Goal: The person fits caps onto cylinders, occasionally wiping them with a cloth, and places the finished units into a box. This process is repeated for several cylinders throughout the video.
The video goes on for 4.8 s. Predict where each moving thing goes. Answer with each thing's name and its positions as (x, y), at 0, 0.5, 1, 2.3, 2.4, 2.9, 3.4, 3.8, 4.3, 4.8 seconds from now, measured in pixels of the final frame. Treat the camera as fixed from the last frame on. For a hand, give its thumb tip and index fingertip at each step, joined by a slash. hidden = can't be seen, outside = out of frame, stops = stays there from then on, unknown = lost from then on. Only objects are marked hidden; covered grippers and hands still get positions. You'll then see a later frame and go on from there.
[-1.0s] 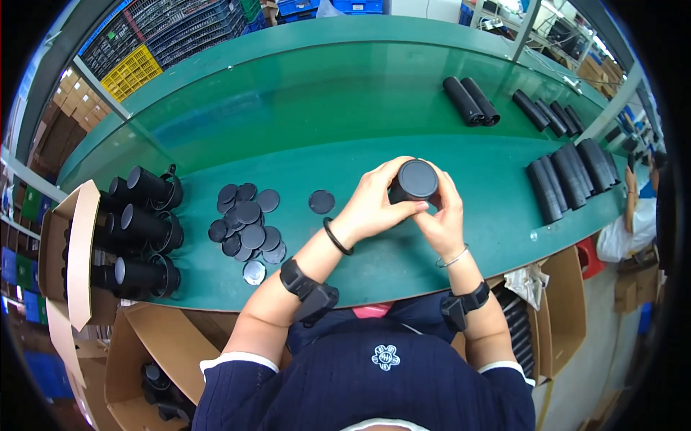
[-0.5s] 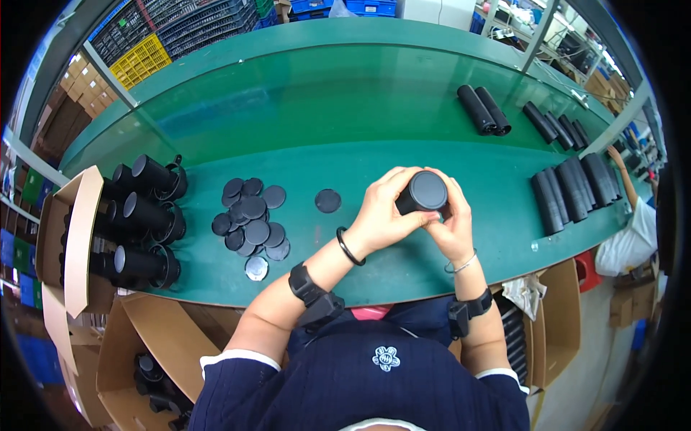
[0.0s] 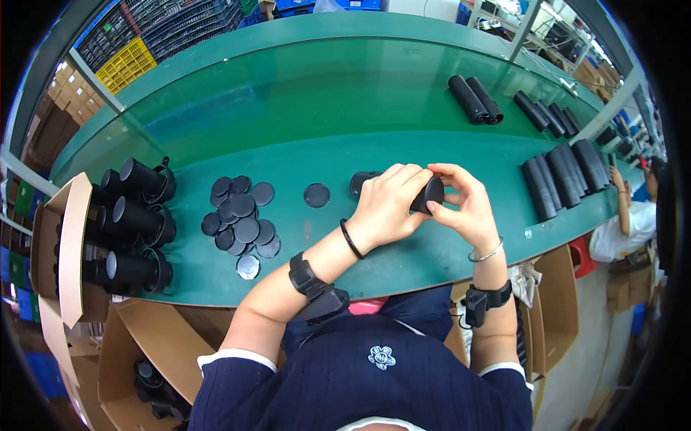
black cylinder tube: (391, 190) (399, 193) (392, 181) (201, 218) (202, 219) (209, 217) (236, 200) (302, 222) (360, 201) (361, 172)
round black cap: (433, 195) (442, 202) (443, 188) (269, 199) (288, 197) stops
round black cap: (316, 195) (316, 195) (316, 195) (316, 195) (316, 195) (316, 195) (335, 185) (355, 174) (419, 157) (438, 178)
left hand: (424, 212)/(430, 176) (432, 211)/(442, 184) (422, 202)/(431, 168) (169, 204)/(174, 182) (169, 206)/(173, 184) (173, 202)/(180, 181) (199, 174)/(211, 163) (292, 199)/(314, 168) (368, 171)/(360, 145) (382, 178)/(357, 132)
right hand: (431, 206)/(431, 169) (444, 213)/(440, 177) (449, 202)/(446, 166) (290, 169)/(286, 168) (290, 165)/(286, 166) (344, 250)/(340, 247) (327, 197)/(325, 178) (360, 195)/(358, 150) (438, 160)/(415, 130) (461, 175)/(433, 148)

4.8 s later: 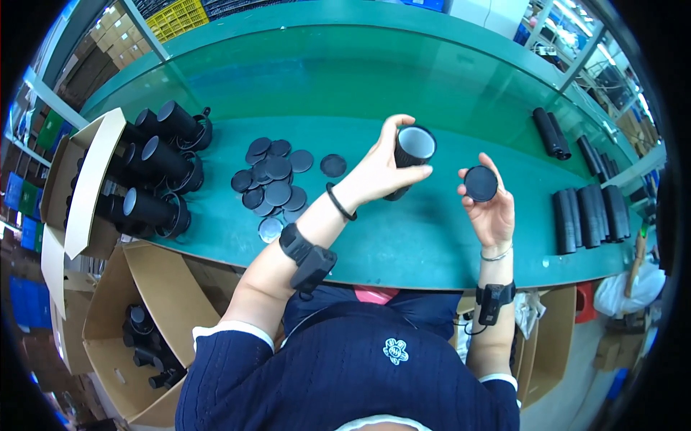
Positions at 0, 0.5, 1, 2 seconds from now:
black cylinder tube: (408, 159) (428, 176) (432, 185) (428, 192)
round black cap: (480, 183) (488, 190) (491, 192) (467, 199)
left hand: (428, 170)/(411, 120) (436, 199)/(437, 152) (436, 212)/(447, 166) (469, 227)/(460, 178)
right hand: (502, 185)/(480, 154) (511, 194)/(486, 161) (514, 195)/(490, 162) (471, 224)/(469, 187)

